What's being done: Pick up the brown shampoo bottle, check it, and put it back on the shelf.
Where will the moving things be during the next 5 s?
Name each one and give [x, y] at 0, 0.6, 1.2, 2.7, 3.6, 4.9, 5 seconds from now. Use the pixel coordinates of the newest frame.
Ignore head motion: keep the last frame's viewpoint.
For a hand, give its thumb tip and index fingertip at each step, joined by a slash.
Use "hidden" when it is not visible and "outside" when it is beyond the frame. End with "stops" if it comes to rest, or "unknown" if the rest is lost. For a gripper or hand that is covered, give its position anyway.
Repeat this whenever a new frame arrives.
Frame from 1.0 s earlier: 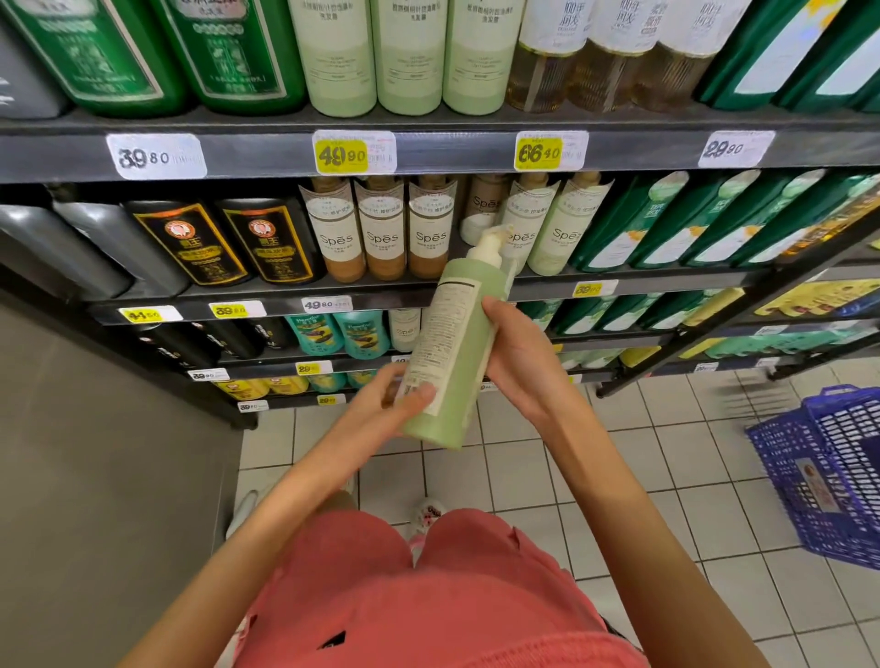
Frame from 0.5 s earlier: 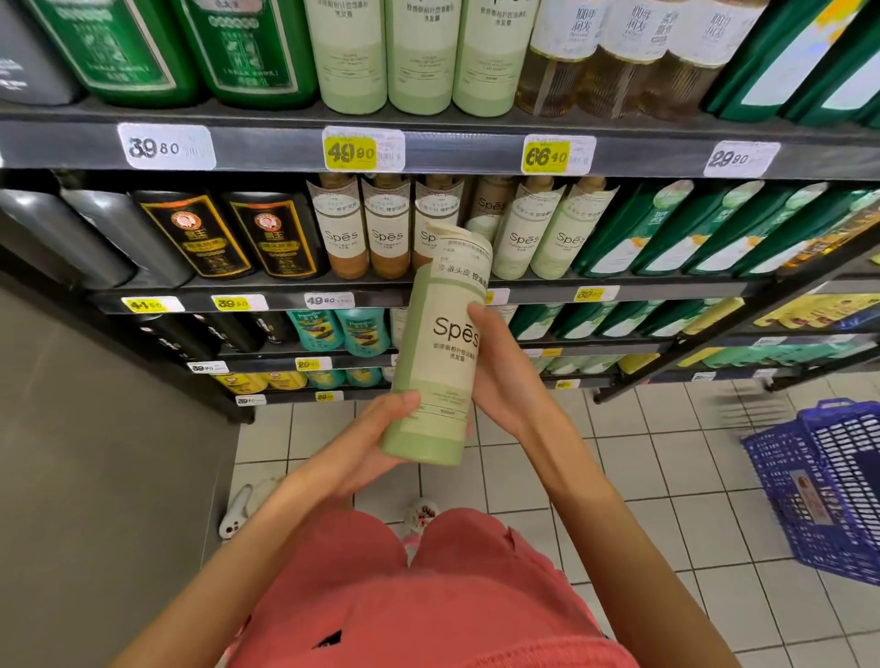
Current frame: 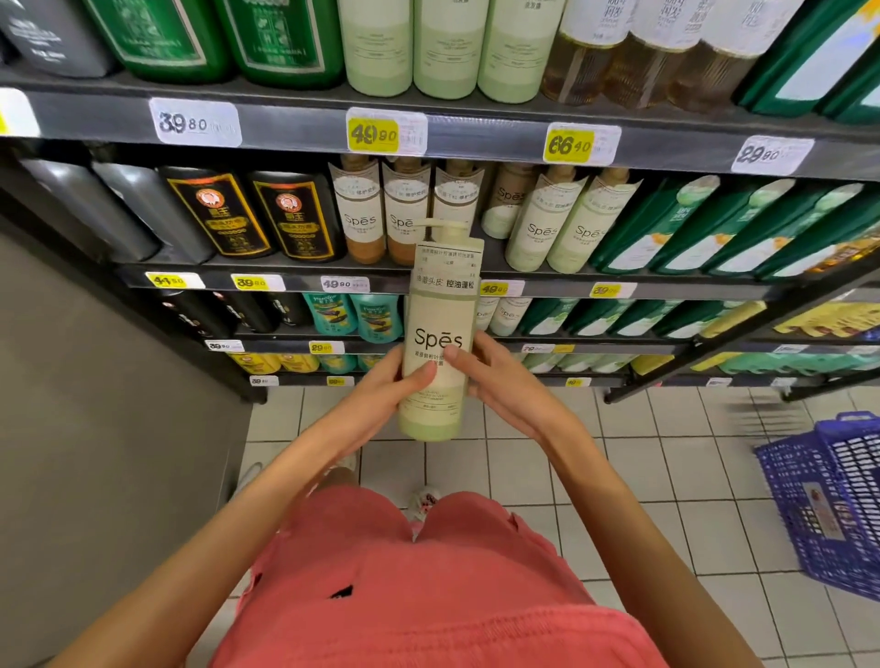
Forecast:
pale green Spes pump bottle: [440, 339] [447, 344] [452, 350] [497, 224] [497, 216] stops
left hand: [435, 368]/[441, 341] [453, 396]/[441, 344] [451, 344]/[455, 356] [407, 289]/[424, 284] [415, 307]/[428, 303] stops
right hand: [440, 353]/[433, 329] [451, 366]/[446, 330] [460, 334]/[445, 351] [472, 242]/[517, 230] [481, 239]/[516, 231] [540, 196]/[560, 182] [538, 199]/[559, 184]

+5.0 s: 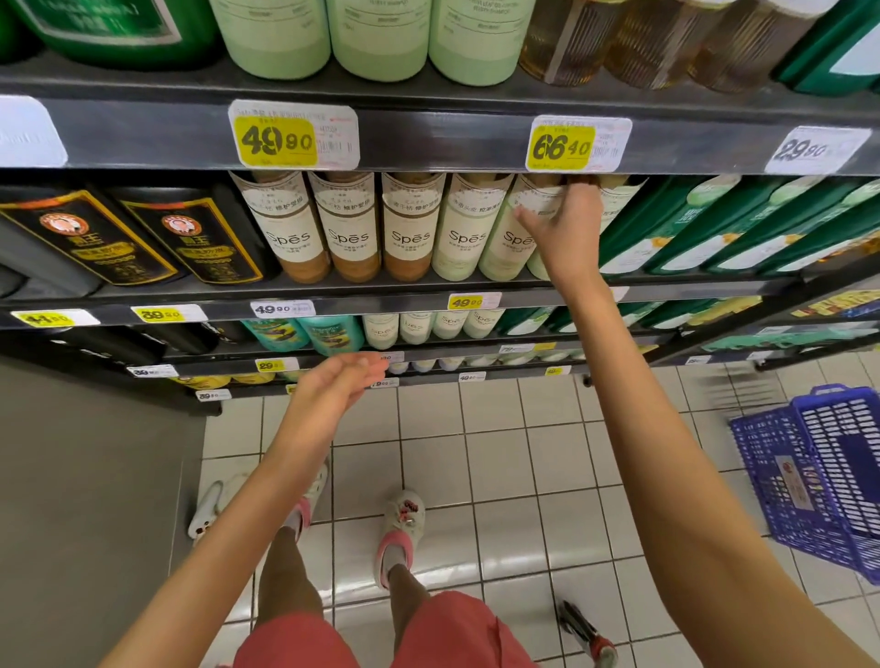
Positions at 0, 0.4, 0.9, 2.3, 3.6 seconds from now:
pale green Spes pump bottle: [518, 230] [530, 242] [525, 345] [503, 346] [528, 304]
left hand: [365, 360]/[385, 351] [385, 370]/[409, 364] [449, 409]/[436, 369] [538, 459]/[486, 361] [445, 390]/[457, 354]
right hand: [517, 205]/[542, 183] [518, 256]/[570, 212] [541, 311]/[566, 301] [466, 302]/[550, 284] [502, 301]/[554, 289]

